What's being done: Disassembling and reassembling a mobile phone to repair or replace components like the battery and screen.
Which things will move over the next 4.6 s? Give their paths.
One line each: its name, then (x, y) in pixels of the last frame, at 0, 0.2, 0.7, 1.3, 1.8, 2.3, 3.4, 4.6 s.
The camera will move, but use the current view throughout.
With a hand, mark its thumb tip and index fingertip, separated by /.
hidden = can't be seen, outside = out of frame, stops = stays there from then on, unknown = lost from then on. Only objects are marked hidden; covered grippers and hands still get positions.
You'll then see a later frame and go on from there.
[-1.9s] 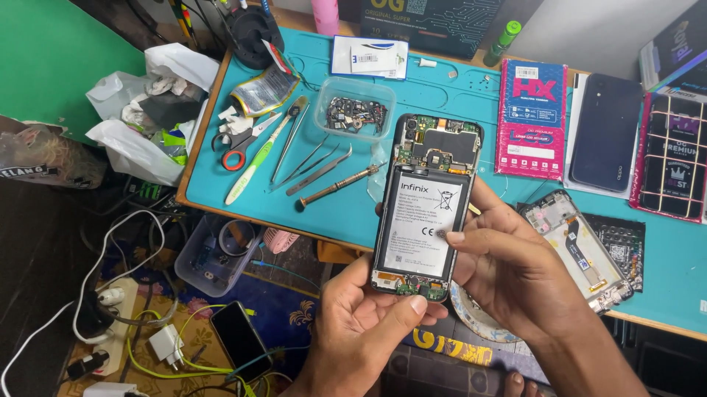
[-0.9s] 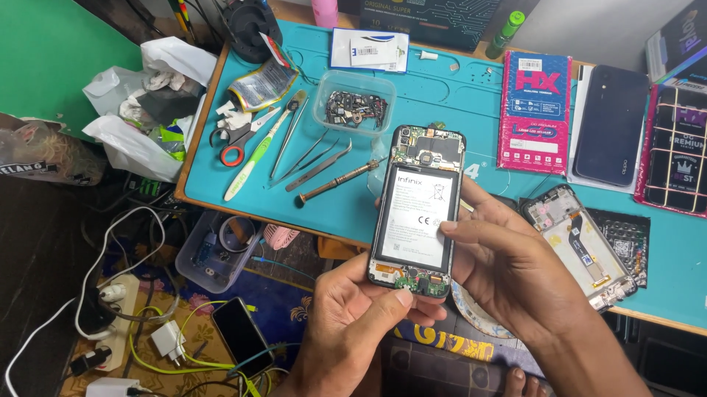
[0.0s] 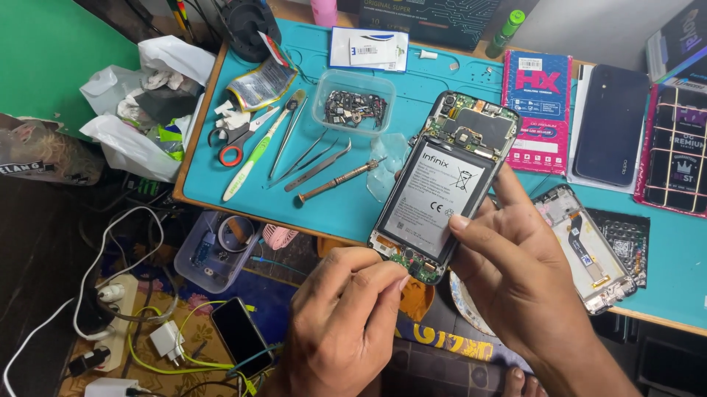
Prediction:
opened Infinix smartphone: (444, 187) (448, 186) (463, 182) (446, 190) (375, 252) (393, 252) (374, 254) (399, 275)
left hand: (401, 279)/(402, 269) (399, 281)/(405, 268) (391, 278)/(390, 267) (400, 295)/(406, 268) (335, 249)/(343, 228) (365, 272)/(363, 243) (346, 271)/(349, 241) (364, 264)/(361, 249)
right hand: (458, 227)/(463, 142) (455, 232)/(464, 141) (455, 243)/(489, 155) (464, 235)/(463, 152) (398, 291)/(386, 231) (405, 271)/(384, 240) (387, 275)/(376, 250) (394, 262)/(392, 240)

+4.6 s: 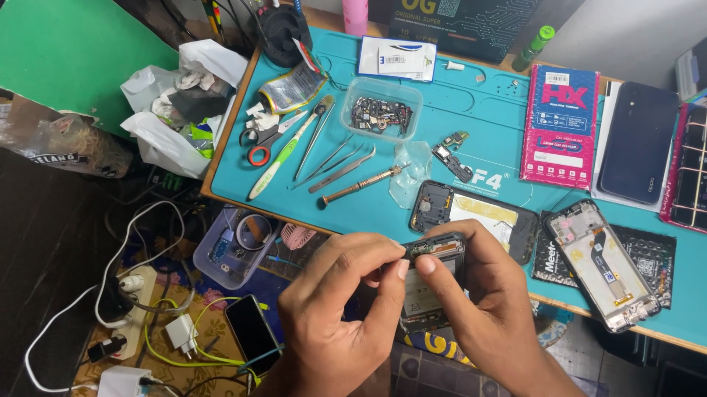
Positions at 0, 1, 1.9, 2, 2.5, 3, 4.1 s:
opened Infinix smartphone: (431, 281) (424, 263) (428, 271) (426, 273) (409, 274) (425, 230) (429, 191)
left hand: (398, 268)/(398, 253) (392, 285)/(407, 262) (389, 273)/(407, 271) (385, 285)/(410, 276) (405, 281)/(402, 270) (342, 249)/(365, 229) (372, 255)/(372, 228)
right hand: (423, 267)/(422, 246) (415, 285)/(422, 252) (419, 289)/(423, 263) (418, 290)/(423, 267) (414, 291)/(413, 263) (474, 241)/(471, 186) (494, 239)/(472, 198)

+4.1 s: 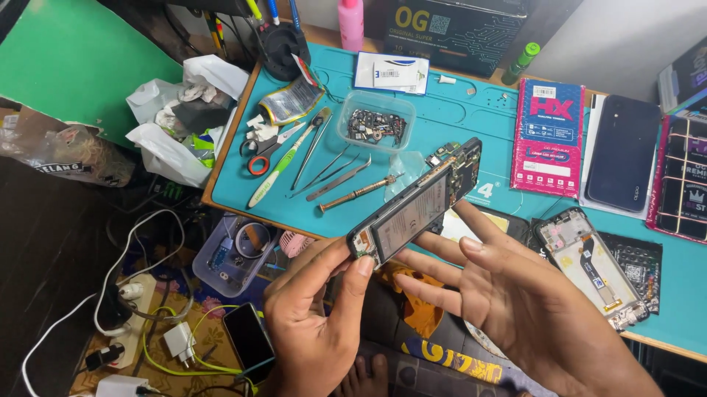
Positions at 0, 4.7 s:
white plug with grey cord: (130, 291) (143, 306)
left hand: (364, 266)/(364, 240) (166, 300)/(157, 309)

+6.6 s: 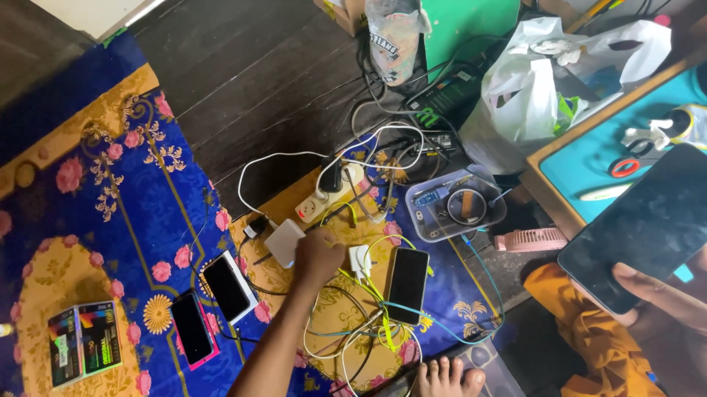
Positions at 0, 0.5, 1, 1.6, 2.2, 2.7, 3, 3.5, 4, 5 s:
opened Infinix smartphone: (646, 229) (646, 228) (643, 229) (643, 226) (650, 237) (651, 249) (644, 245) stops
small white charger adapter: (360, 260) (355, 253) (290, 204) (297, 204) stops
black charging cable: (345, 296) (345, 296) (345, 296) (345, 296) (345, 296) (314, 291) (312, 287) (314, 286) (318, 286) (312, 291)
left hand: (337, 247)/(332, 251) (361, 252)/(347, 244) (303, 206)/(284, 196) (309, 208)/(293, 202) (309, 278)/(307, 273) (305, 266)/(306, 265) (306, 264)/(302, 260) (302, 264)/(306, 261) (294, 258)/(299, 263) (310, 312)/(308, 314)
right hand: (470, 369)/(456, 352) (474, 367)/(460, 353) (471, 373)/(460, 366) (478, 372)/(463, 366) (475, 372)/(462, 354) (474, 377)/(463, 361) (477, 374)/(462, 356) (476, 378)/(464, 359) (474, 384)/(468, 367) (463, 382)/(463, 378)

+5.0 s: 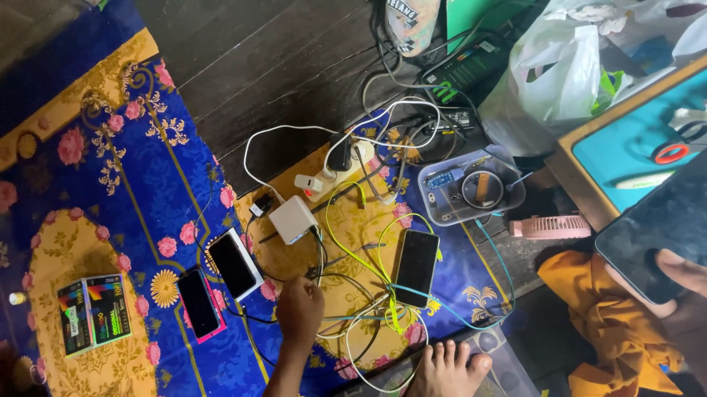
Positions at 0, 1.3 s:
black charging cable: (317, 276) (294, 292)
left hand: (313, 291)/(311, 293) (267, 258)/(239, 208)

